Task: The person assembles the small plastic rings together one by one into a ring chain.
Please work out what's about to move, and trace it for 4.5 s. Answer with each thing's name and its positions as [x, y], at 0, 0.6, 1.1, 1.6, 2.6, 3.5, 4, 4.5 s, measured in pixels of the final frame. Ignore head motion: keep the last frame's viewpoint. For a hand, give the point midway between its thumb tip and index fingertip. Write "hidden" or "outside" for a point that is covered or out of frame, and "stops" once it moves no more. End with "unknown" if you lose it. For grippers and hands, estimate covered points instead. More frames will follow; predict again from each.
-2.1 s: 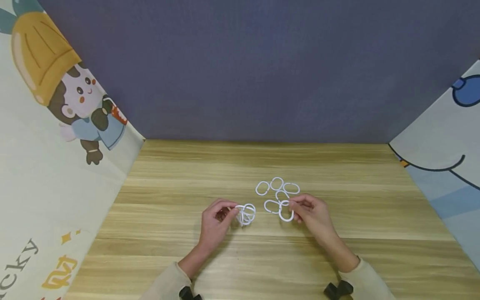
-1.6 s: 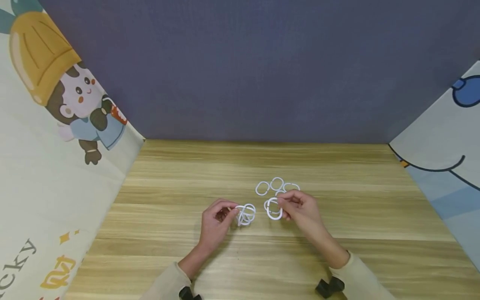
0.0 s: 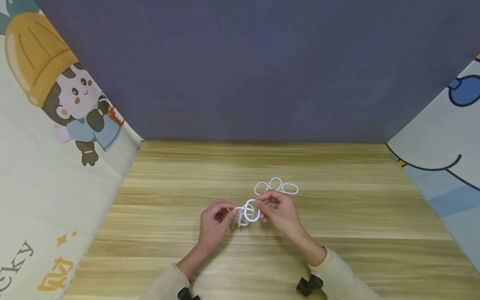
white plastic ring: [252, 210] [253, 211] [255, 202] [256, 200] [255, 201] [254, 205] [254, 207] [253, 211]
right hand: [258, 205] [259, 206] [264, 202] [265, 204] [265, 207] [264, 211] [265, 213] [265, 217]

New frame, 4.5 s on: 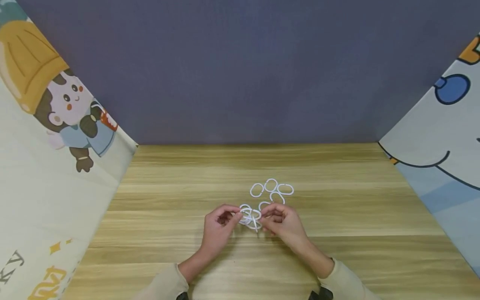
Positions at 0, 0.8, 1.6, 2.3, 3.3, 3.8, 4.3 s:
chain of linked white plastic rings: [249, 217] [251, 210] stops
white plastic ring: [251, 214] [251, 207] stops
white plastic ring: [266, 208] [268, 199] [268, 200] [270, 197] [270, 188] [265, 188] [262, 189]
right hand: [263, 220] [275, 197] [275, 197] [276, 196] [277, 187] [273, 190] [268, 186]

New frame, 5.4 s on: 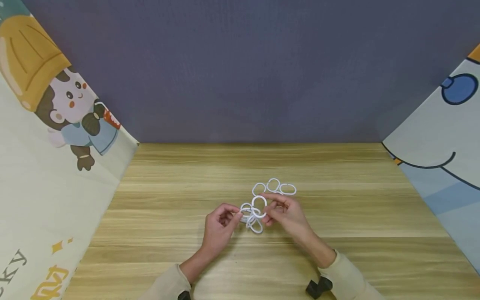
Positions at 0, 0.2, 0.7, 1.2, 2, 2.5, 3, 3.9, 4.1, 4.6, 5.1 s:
white plastic ring: [259, 207] [261, 205] [263, 202] [261, 202] [254, 211] [251, 212] stops
right hand: [265, 206] [268, 207] [270, 205] [268, 208] [259, 218] [258, 220] [272, 208] [287, 198] [287, 200] [286, 205] [285, 206]

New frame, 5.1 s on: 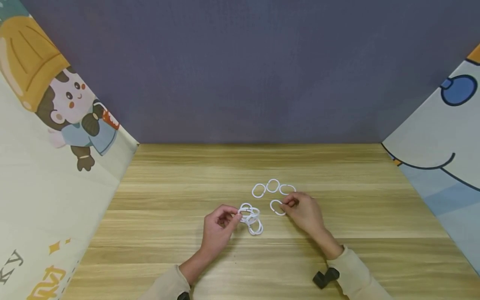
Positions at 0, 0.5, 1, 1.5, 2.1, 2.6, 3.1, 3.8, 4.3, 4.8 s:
chain of linked white plastic rings: [251, 218] [252, 218] [251, 218] [254, 213] [254, 213] [257, 209] stops
white plastic ring: [277, 208] [279, 208] [275, 204] [274, 195] [267, 200] [264, 199] [263, 201] [267, 197] [269, 191] [268, 190]
left hand: [242, 216] [242, 216] [242, 216] [245, 211] [245, 212] [249, 207] stops
right hand: [285, 206] [286, 206] [280, 200] [279, 192] [271, 198] [268, 198] [267, 199] [272, 196] [277, 195] [276, 197]

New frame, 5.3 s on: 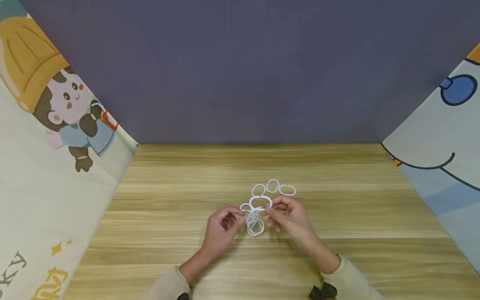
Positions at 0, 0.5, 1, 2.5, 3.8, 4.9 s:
chain of linked white plastic rings: [253, 221] [254, 223] [256, 221] [261, 212] [261, 213] [255, 221]
left hand: [246, 220] [245, 215] [251, 211] [252, 204] [252, 205] [247, 212]
right hand: [269, 212] [266, 213] [266, 214] [296, 183] [298, 184] [295, 194]

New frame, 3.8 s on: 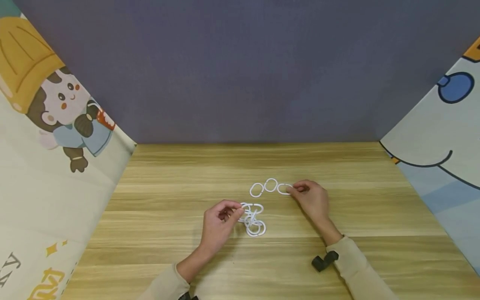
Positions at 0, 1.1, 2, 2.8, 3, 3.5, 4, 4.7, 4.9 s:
chain of linked white plastic rings: [253, 219] [247, 228] stops
white plastic ring: [252, 208] [247, 217] stops
white plastic ring: [285, 189] [283, 203] [287, 203] [275, 205] [273, 207] [264, 214] [259, 217] [257, 217] [258, 211]
left hand: [245, 211] [239, 218] stops
right hand: [294, 189] [291, 200] [293, 197] [282, 196] [278, 197] [271, 205] [265, 208] [264, 207] [267, 203]

